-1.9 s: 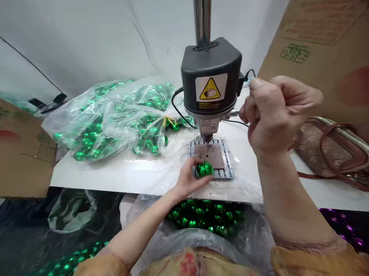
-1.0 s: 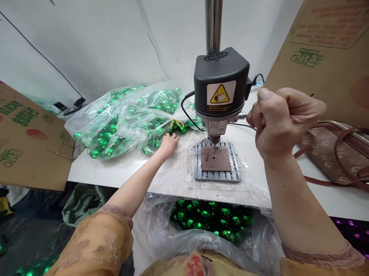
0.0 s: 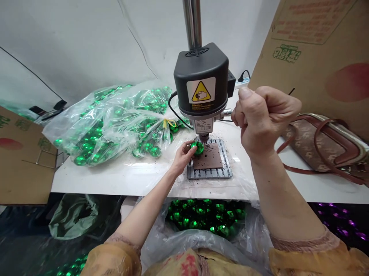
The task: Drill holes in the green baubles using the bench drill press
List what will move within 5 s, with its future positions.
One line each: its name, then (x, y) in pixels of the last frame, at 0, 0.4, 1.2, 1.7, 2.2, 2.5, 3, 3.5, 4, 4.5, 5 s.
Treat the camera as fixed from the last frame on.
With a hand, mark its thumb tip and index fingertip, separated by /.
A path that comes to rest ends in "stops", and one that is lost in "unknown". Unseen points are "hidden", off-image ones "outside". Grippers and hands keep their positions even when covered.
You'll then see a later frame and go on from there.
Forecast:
green faceted bauble: (198, 148) (204, 151) (206, 152) (206, 152) (206, 152) (207, 152) (206, 152) (206, 152) (205, 152) hidden hidden
left hand: (197, 145)/(195, 141) (207, 153)/(202, 144) (210, 156)/(204, 145) (210, 156)/(205, 145) (210, 156)/(204, 145) (210, 156)/(204, 145) (210, 156)/(204, 145) (210, 156)/(204, 146) (209, 156)/(203, 146) (201, 237)/(213, 220) (180, 132)/(176, 135)
right hand: (243, 88)/(251, 121) (245, 90)/(249, 121) (244, 105)/(251, 136) (239, 125)/(250, 145) (236, 81)/(245, 110) (235, 71)/(246, 102) (241, 105)/(249, 137) (237, 129)/(254, 149) (236, 81)/(245, 113) (238, 68)/(244, 103) (239, 69)/(243, 105)

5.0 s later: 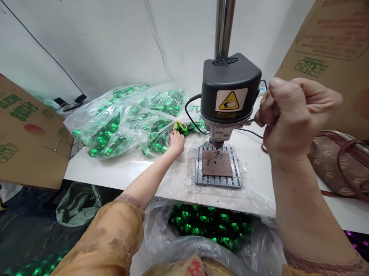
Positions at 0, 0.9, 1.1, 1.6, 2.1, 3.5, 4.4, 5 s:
green faceted bauble: (178, 134) (209, 155) (212, 155) (217, 159) (217, 159) (216, 159) hidden hidden
green faceted bauble: hidden (193, 130) (193, 130) (193, 130) (193, 130) (193, 130) (183, 128) (205, 149)
left hand: (190, 135)/(186, 138) (213, 160)/(207, 148) (216, 162)/(211, 148) (222, 164)/(217, 150) (222, 165)/(217, 150) (222, 164)/(213, 150) (189, 135)/(189, 127) (203, 148)/(200, 143)
right hand: (272, 81)/(272, 116) (274, 78)/(277, 118) (288, 79)/(276, 118) (284, 81)/(276, 118) (273, 109)/(273, 142) (270, 84)/(280, 119) (271, 93)/(277, 127) (272, 91)/(281, 127)

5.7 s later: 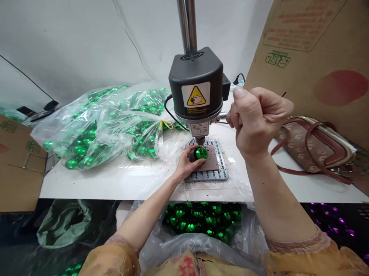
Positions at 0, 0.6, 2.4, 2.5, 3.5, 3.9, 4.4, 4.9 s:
green faceted bauble: hidden hidden hidden hidden hidden hidden (156, 141) (169, 147)
clear plastic bag of green baubles with yellow tie: (141, 130) (141, 130) (141, 130) (141, 130) (138, 130) (133, 136) (132, 137) (134, 140)
left hand: (205, 159)/(200, 147) (207, 160)/(200, 148) (208, 160)/(201, 149) (207, 159)/(201, 148) (165, 147)/(169, 144) (149, 154)/(152, 153) (162, 147)/(158, 140) (168, 142)/(170, 137)
right hand: (237, 89)/(247, 122) (233, 93)/(243, 127) (231, 122)/(242, 146) (232, 99)/(240, 130) (234, 87)/(238, 119) (233, 89)/(239, 121) (233, 94)/(239, 122) (234, 92)/(241, 122)

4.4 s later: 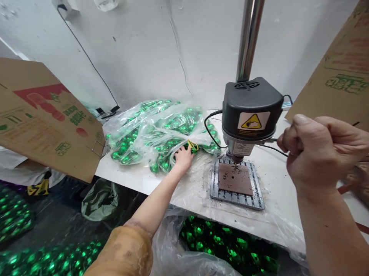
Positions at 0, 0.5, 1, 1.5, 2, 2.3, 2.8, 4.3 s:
green faceted bauble: (187, 149) (201, 156) (213, 167) (224, 166) (232, 171) (235, 172) (235, 172) (231, 204)
left hand: (192, 155)/(189, 148) (201, 152)/(203, 148) (218, 165)/(212, 157) (228, 167)/(217, 162) (239, 177)/(230, 165) (241, 178)/(233, 166) (241, 178)/(233, 166) (240, 215)/(233, 200)
right hand: (292, 121)/(297, 148) (295, 119)/(299, 149) (294, 120)/(304, 151) (296, 117)/(305, 152) (298, 117)/(304, 149) (299, 117)/(307, 150) (297, 131)/(301, 163) (296, 116)/(307, 150)

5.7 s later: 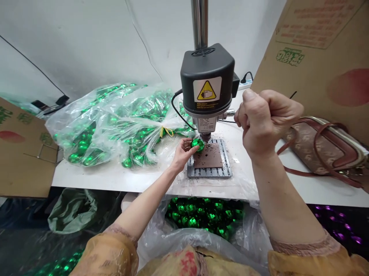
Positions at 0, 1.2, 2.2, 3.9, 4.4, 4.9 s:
green faceted bauble: (198, 144) (207, 147) (207, 149) (207, 148) hidden hidden
left hand: (199, 145)/(192, 140) (210, 152)/(201, 144) (212, 157)/(205, 146) (212, 157)/(205, 146) (197, 207)/(196, 196) (185, 134)/(184, 126)
right hand: (248, 92)/(256, 124) (245, 92)/(255, 125) (242, 63)/(250, 105) (244, 101)/(253, 131) (245, 83)/(254, 115) (245, 84)/(252, 115)

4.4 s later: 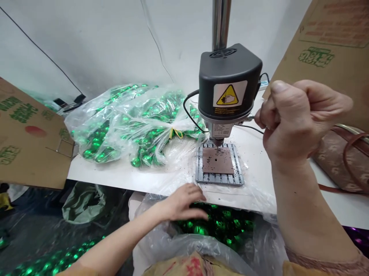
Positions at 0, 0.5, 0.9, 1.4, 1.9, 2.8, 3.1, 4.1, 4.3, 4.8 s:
green faceted bauble: hidden (185, 133) (186, 139) (205, 152) (214, 154) (217, 156) (217, 156) (206, 214) hidden hidden
left hand: (205, 213)/(205, 201) (194, 136)/(194, 127) (188, 138)/(182, 130) (210, 155)/(203, 143) (217, 159)/(212, 146) (223, 162)/(217, 148) (222, 162)/(217, 148) (211, 223)/(214, 207) (196, 233)/(203, 225) (195, 141)/(195, 134)
right hand: (274, 86)/(282, 122) (274, 88)/(279, 122) (274, 89)/(280, 125) (277, 83)/(282, 123) (283, 85)/(279, 123) (274, 115)/(277, 146) (264, 129)/(277, 154) (274, 78)/(282, 116) (277, 80)/(283, 118) (275, 83)/(278, 122)

